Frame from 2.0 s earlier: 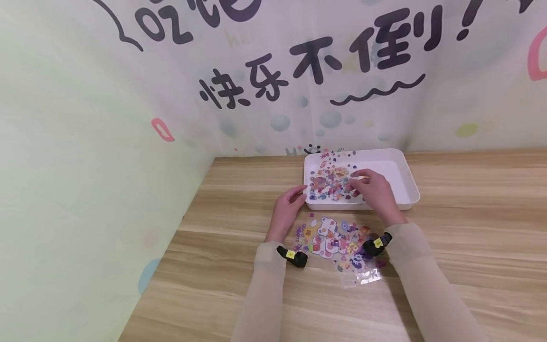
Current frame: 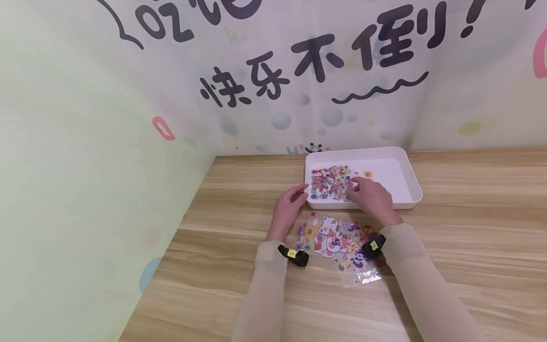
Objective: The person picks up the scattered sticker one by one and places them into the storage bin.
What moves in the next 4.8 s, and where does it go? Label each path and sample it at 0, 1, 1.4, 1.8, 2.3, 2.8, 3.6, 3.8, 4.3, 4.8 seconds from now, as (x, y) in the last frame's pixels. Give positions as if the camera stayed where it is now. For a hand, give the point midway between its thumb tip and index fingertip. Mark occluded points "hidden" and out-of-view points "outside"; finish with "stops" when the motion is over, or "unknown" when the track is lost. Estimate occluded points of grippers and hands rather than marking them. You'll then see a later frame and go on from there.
right hand: (348, 188) (350, 188) (350, 190) (350, 190) (348, 184) (346, 180) (347, 198) (350, 203) (355, 218) (362, 228)

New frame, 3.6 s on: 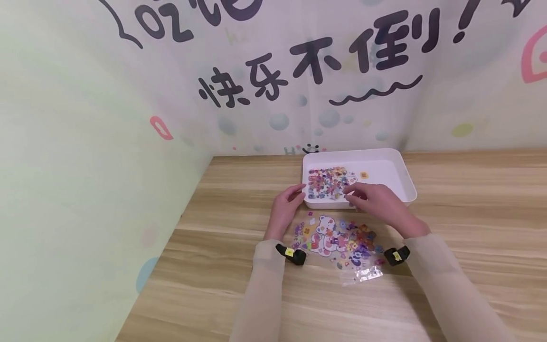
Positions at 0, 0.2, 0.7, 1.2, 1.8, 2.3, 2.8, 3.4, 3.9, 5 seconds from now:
clear sheet of purple letter and number stickers: (358, 252) (358, 252) (358, 252) (358, 252) (358, 252) (357, 250) (356, 248) (354, 247) (353, 245) (351, 235)
right hand: (344, 197) (347, 203) (352, 217) (358, 227) (358, 231) (359, 233) (357, 230) (361, 228) (358, 224) (362, 215)

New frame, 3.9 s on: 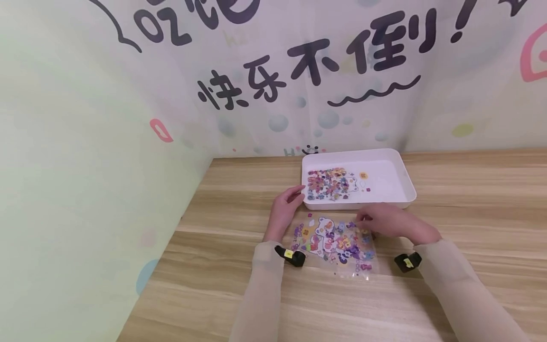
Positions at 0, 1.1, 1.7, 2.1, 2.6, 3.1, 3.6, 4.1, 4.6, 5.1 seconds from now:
clear sheet of purple letter and number stickers: (352, 246) (349, 236) (346, 222) (343, 210) (347, 200) (351, 189) (355, 181) (355, 177) (349, 174) (343, 174)
right hand: (357, 225) (361, 216) (365, 207) (368, 201) (371, 193) (375, 186) (379, 182) (377, 179) (371, 175) (363, 173)

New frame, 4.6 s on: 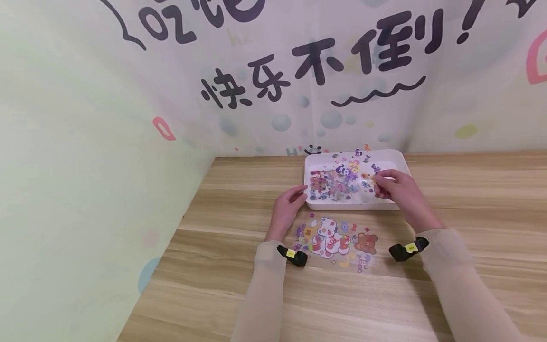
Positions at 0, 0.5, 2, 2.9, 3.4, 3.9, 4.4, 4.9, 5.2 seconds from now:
clear sheet of purple letter and number stickers: (353, 175) (347, 174) (336, 176) (331, 179) (329, 182) stops
right hand: (374, 176) (366, 174) (351, 173) (340, 187) (340, 189) (341, 192) (347, 184) (346, 187) (344, 190)

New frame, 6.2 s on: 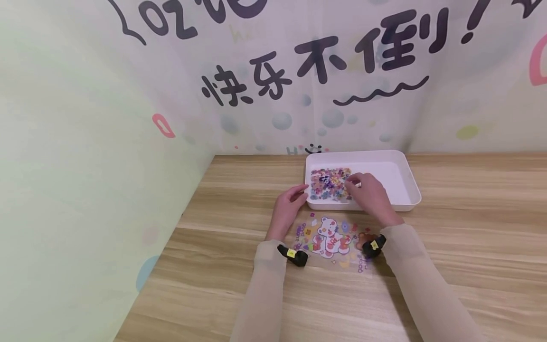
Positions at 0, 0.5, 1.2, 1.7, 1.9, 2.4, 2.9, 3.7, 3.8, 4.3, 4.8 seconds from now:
right hand: (345, 182) (345, 174) (358, 181) (369, 186) (371, 195) (371, 217) (369, 228) (366, 240) stops

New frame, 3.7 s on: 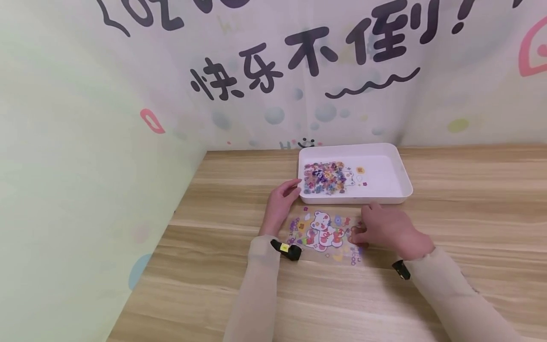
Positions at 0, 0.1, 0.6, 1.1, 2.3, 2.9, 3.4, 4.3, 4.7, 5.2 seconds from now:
clear sticker sheet with white and brown bears: (335, 227) (335, 227) (336, 228) (334, 229) (335, 230) (335, 225) (338, 223) (343, 212) (350, 192) (351, 175)
right hand: (359, 233) (358, 233) (357, 234) (357, 232) (362, 224) (362, 217) (363, 208) (368, 191) (377, 181) (379, 168)

